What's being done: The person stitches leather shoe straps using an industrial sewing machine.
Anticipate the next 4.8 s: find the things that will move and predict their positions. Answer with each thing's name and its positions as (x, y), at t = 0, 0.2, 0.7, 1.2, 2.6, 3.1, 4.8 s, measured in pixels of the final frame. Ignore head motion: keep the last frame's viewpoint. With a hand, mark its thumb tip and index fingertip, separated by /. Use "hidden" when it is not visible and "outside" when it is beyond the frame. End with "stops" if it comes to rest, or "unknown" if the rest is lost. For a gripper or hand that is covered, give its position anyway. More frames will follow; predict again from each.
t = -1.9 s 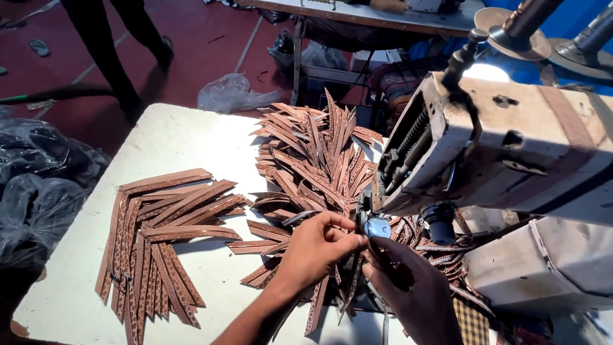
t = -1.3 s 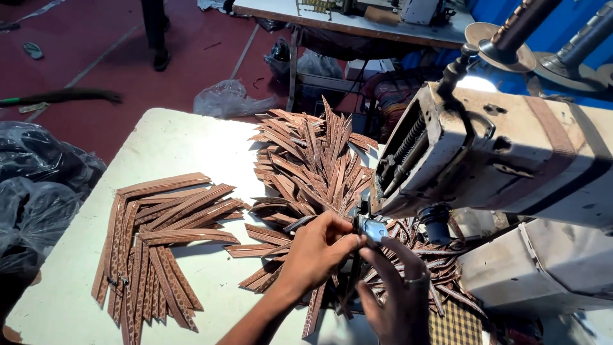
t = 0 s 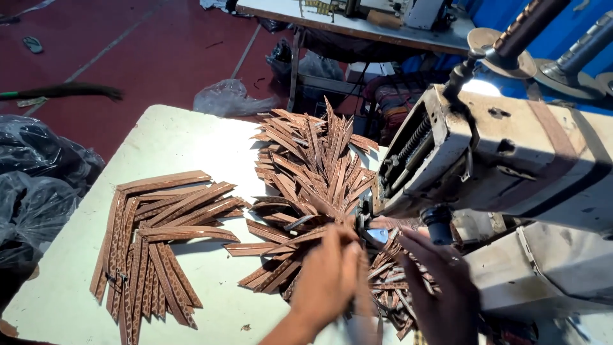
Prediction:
brown V-shaped leather strap: (345, 222) (346, 227) (358, 230) (351, 230) (348, 207) (340, 199) hidden
brown V-shaped leather strap: (147, 235) (147, 235) (147, 235) (147, 235) (147, 235) (147, 235) (365, 319)
left hand: (359, 249)/(355, 239) (372, 262)/(370, 251) (349, 225)/(341, 227) (361, 260)/(357, 242) (351, 215)/(347, 220) (324, 237)/(308, 213) (361, 316)/(363, 305)
right hand: (405, 257)/(403, 238) (397, 275)/(399, 252) (380, 264)/(376, 244) (388, 265)/(390, 248) unknown

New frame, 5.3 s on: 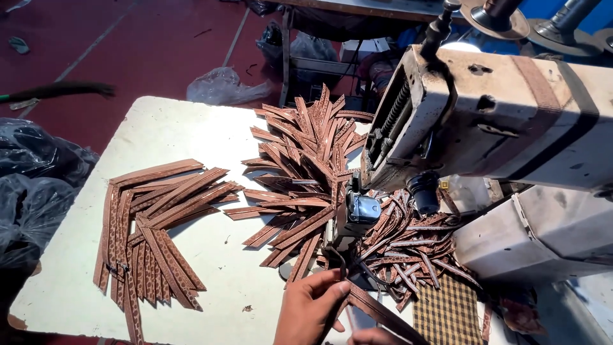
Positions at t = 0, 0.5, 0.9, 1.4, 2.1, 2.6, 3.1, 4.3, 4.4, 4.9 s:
brown V-shaped leather strap: (347, 289) (353, 306) (367, 329) (368, 329) (372, 326) (369, 324) (369, 258) (349, 229) (347, 224) (345, 217)
thin grey-backed leather strip: (348, 305) (353, 300) (366, 297) (369, 314) (372, 310) (368, 307) (372, 230) hidden hidden hidden
left hand: (344, 283)/(348, 276) (344, 299)/(346, 286) (363, 339)/(369, 328) (364, 341)/(363, 326) (362, 331)/(356, 331) (363, 333)/(354, 326) (364, 254)/(346, 237) (348, 216)/(345, 210) (341, 211)/(346, 210) (350, 217)/(341, 202)

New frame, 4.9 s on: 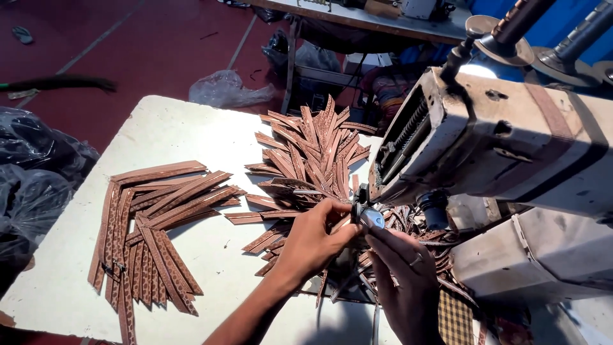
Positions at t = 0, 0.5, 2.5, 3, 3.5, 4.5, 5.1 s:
brown V-shaped leather strap: (351, 226) (356, 229) (344, 203) (346, 201) (336, 205) hidden hidden
brown V-shaped leather strap: (143, 221) (143, 221) (143, 221) (143, 221) (143, 221) (135, 233) (333, 304)
thin grey-backed leather strip: hidden hidden hidden hidden hidden (385, 317) (363, 295)
left hand: (354, 226)/(345, 211) (355, 231)/(349, 209) (339, 208)/(346, 220) (346, 202)/(344, 221) (325, 226)/(311, 206) (155, 238)/(138, 244) (322, 299)/(323, 287)

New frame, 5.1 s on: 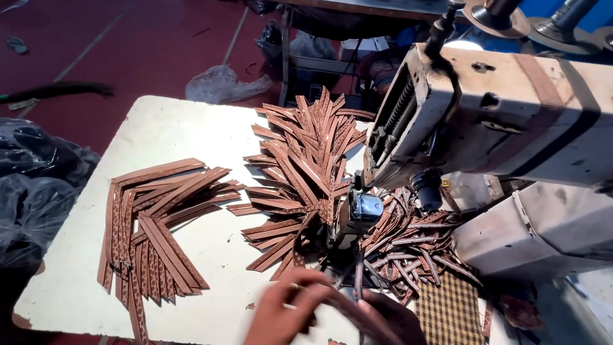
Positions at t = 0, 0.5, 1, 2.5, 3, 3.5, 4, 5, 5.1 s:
brown V-shaped leather strap: (324, 292) (357, 301) (334, 281) (360, 326) (352, 305) (358, 247) (343, 227) (335, 234) (342, 231)
thin grey-backed leather strip: (359, 283) (349, 285) (333, 289) (360, 306) (347, 274) (363, 222) hidden hidden hidden
left hand: (314, 289)/(315, 277) (355, 302)/(358, 296) (333, 283)/(338, 274) (358, 333)/(345, 324) (349, 313)/(336, 304) (356, 252)/(337, 232) (342, 218)/(333, 210) stops

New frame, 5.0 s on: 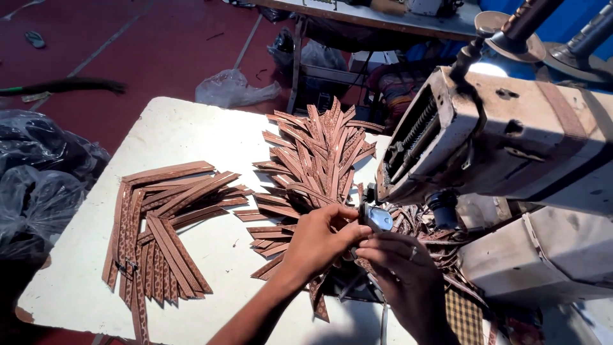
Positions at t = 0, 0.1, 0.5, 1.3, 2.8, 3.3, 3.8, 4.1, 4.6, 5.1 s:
brown V-shaped leather strap: (356, 244) (363, 242) (362, 235) (366, 214) (350, 204) (348, 188) (319, 209) hidden hidden hidden
thin grey-backed leather strip: hidden hidden hidden hidden hidden hidden (365, 282) (383, 281) (405, 290) (389, 303)
left hand: (362, 228)/(355, 218) (362, 228)/(355, 216) (360, 227)/(352, 203) (349, 216)/(349, 207) (345, 211)/(357, 221) (345, 188)/(346, 191) (286, 237)/(285, 236) (170, 243)/(171, 245) (166, 223)/(140, 221) (175, 235)/(152, 222)
right hand: (369, 265)/(363, 250) (372, 263)/(373, 246) (387, 247)/(380, 226) (377, 260)/(380, 238) unknown

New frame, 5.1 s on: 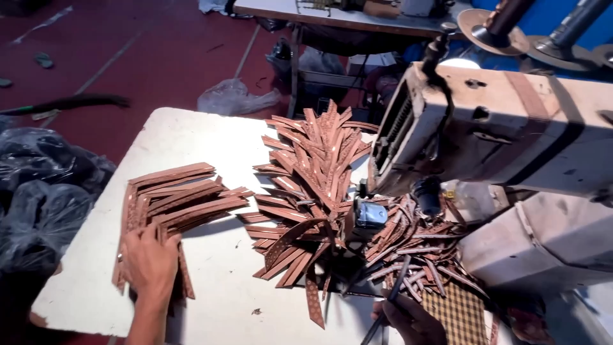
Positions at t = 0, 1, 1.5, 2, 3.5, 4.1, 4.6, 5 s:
brown V-shaped leather strap: (158, 226) (361, 297) (357, 297) (350, 298) (374, 321) (366, 281) (354, 212) (350, 210)
thin grey-backed leather strip: (391, 297) (367, 288) (351, 283) (346, 290) (371, 305) (361, 260) hidden hidden
left hand: (177, 238)/(155, 226) (357, 310)/(354, 290) (350, 302)/(350, 290) (341, 304)/(348, 291) (370, 335)/(355, 326) (360, 295)/(347, 277) (354, 218)/(340, 206) (352, 216)/(339, 204)

